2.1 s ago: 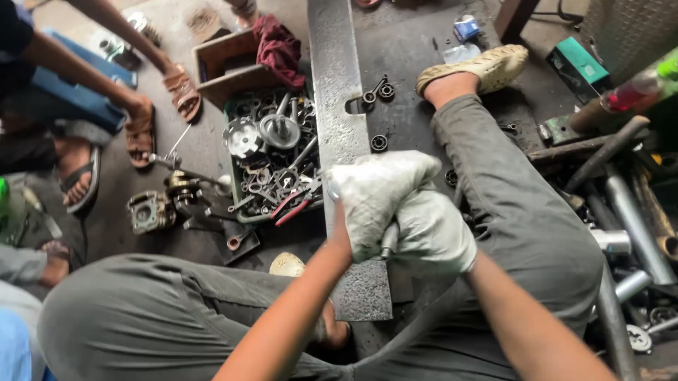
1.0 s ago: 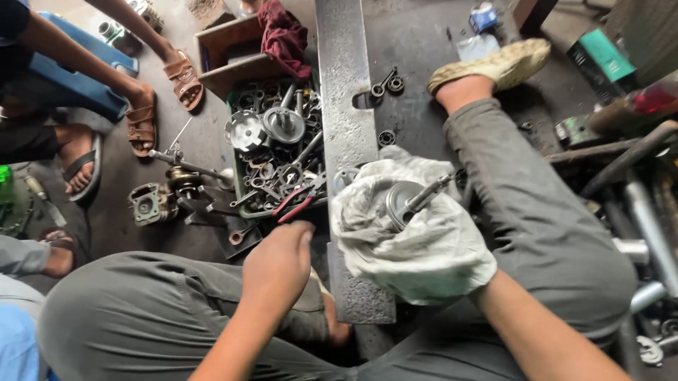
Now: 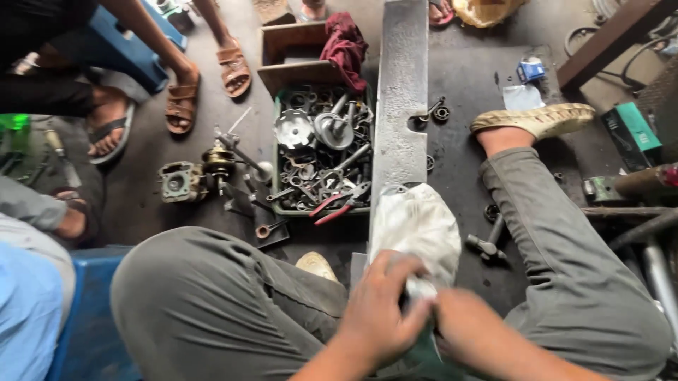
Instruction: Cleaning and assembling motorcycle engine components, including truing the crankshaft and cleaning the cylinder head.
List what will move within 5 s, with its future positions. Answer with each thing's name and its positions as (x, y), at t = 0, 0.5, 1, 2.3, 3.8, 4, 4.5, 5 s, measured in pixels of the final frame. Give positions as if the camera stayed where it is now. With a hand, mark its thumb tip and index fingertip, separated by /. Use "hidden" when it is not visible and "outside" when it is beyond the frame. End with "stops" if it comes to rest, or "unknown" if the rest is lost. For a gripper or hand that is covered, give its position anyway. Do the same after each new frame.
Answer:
white cloth rag: (415, 238) (445, 272) (451, 320) (412, 292) (473, 322) (439, 271) (421, 299) (438, 258)
large crankshaft half with shaft: (415, 291) (394, 286) hidden (405, 291) (404, 296) (432, 309) (488, 313) (463, 322)
left hand: (424, 298)/(419, 269) (349, 268)/(395, 248) (380, 268)/(436, 283) (358, 268)/(404, 259) (394, 280)/(408, 254) (441, 325)/(454, 283) (394, 281)/(418, 276) (441, 306)/(450, 283)
right hand: (426, 314)/(420, 308) (478, 291)/(458, 276) (431, 301)/(392, 237) (388, 300)/(403, 237) (483, 295)/(456, 268) (494, 320)/(454, 322) (457, 328)/(458, 293) (470, 349)/(460, 325)

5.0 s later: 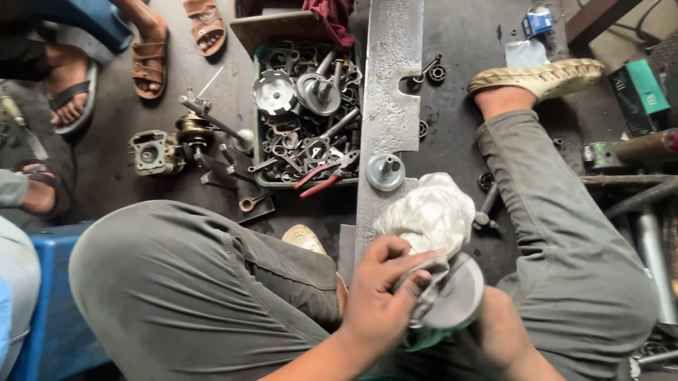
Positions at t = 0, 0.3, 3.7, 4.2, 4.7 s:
white cloth rag: (426, 228) (420, 265) hidden hidden hidden
large crankshaft half with shaft: (450, 291) (458, 258) (413, 81) stops
small shiny crankshaft half: (386, 171) (386, 171) (386, 171) (386, 171) (324, 156)
left hand: (427, 278)/(437, 254) (434, 285)/(432, 276) unknown
right hand: (457, 318)/(447, 294) (468, 280)/(470, 251) (436, 50)/(416, 68) (439, 145)/(422, 142) (328, 159)/(329, 151)

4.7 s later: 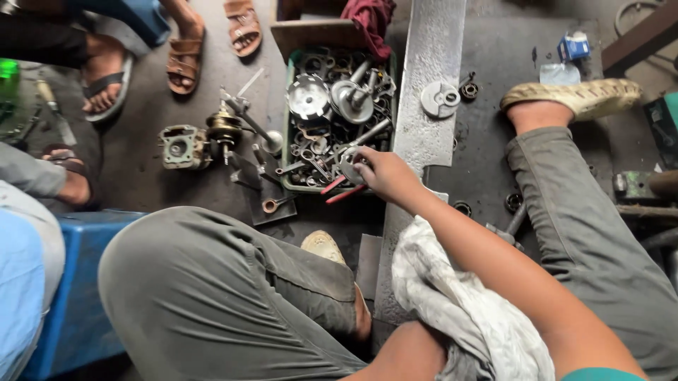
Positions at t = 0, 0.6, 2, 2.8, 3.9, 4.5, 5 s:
white cloth rag: hidden (436, 221) (481, 211) stops
right hand: (359, 168)/(360, 160) (480, 252)/(500, 217) outside outside outside (559, 313)/(544, 300) (430, 228)/(432, 228)

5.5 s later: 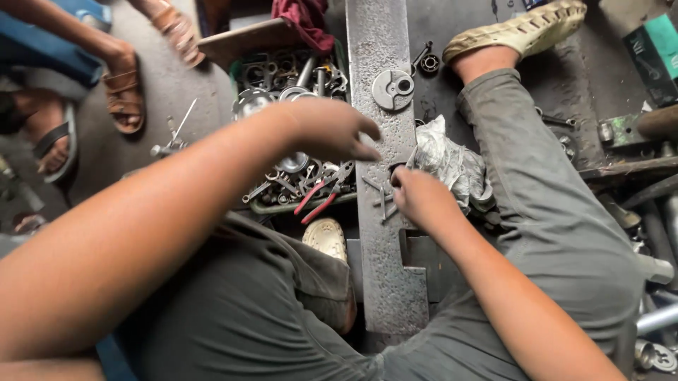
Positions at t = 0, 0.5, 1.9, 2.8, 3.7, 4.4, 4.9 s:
aluminium cylinder head: (138, 187) (138, 187) (199, 151) (382, 132) stops
left hand: (376, 162)/(375, 140) (183, 170)/(177, 143) (225, 200)/(204, 86) (363, 100)/(362, 126) (374, 97)/(368, 121) stops
right hand: (396, 193)/(400, 183) (339, 209)/(339, 199) (411, 125)/(397, 127) (382, 154)/(376, 126) stops

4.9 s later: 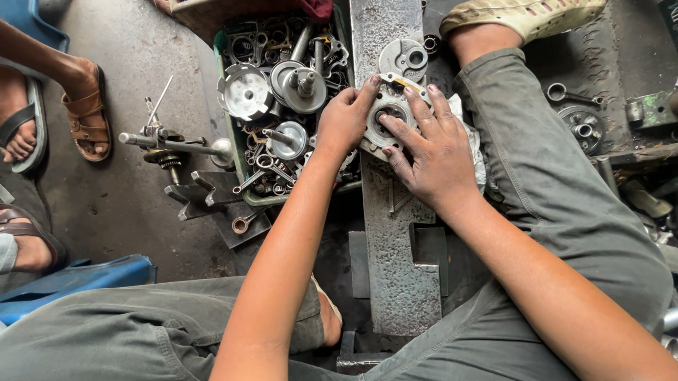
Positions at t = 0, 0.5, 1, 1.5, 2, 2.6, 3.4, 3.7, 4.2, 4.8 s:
aluminium cylinder head: (391, 120) (389, 119) (385, 121) (380, 124) (405, 119) (388, 122) (394, 132) (394, 132) (386, 136) (387, 137)
left hand: (376, 81)/(370, 109) (371, 83)/(372, 110) (364, 84)/(373, 97) (346, 100)/(358, 84) (356, 89)/(355, 92) (355, 88)/(360, 110) (378, 89)/(380, 104) (380, 88)/(381, 105) (375, 96)/(378, 111) (367, 94)/(373, 106)
right hand: (387, 150)/(384, 118) (382, 132)/(383, 106) (404, 96)/(408, 75) (374, 110)/(371, 86) (422, 122)/(447, 79) (391, 115)/(413, 75) (390, 182)/(386, 125) (390, 182)/(388, 126) (385, 150)/(394, 119) (405, 120)/(409, 101)

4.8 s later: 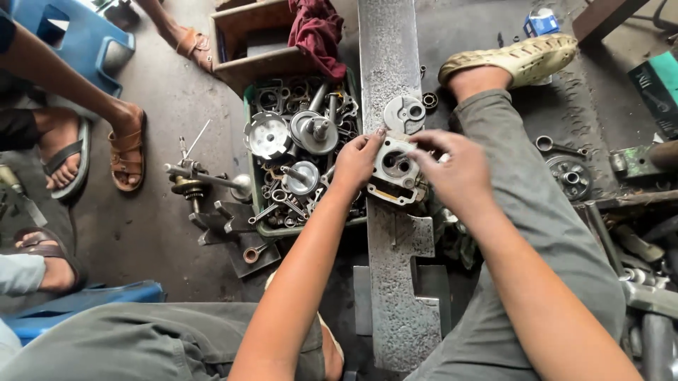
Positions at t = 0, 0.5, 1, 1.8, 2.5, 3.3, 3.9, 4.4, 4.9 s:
aluminium cylinder head: (397, 169) (395, 167) (396, 169) (398, 171) (400, 167) (403, 170) (159, 197) (154, 237) (90, 245)
left hand: (381, 134)/(385, 145) (380, 133)/(384, 145) (382, 133)/(384, 145) (379, 135)/(379, 147) (377, 134)/(380, 149) (403, 183)/(413, 125) (161, 233)/(179, 128) (179, 247)/(131, 213) (68, 105)/(41, 77)
right hand: (413, 152)/(417, 137) (391, 171)/(393, 154) (392, 168)/(391, 149) (441, 151)/(452, 134) (396, 159)/(398, 143) (415, 149)/(417, 135) (389, 163)/(387, 155) (186, 95)/(188, 96) outside

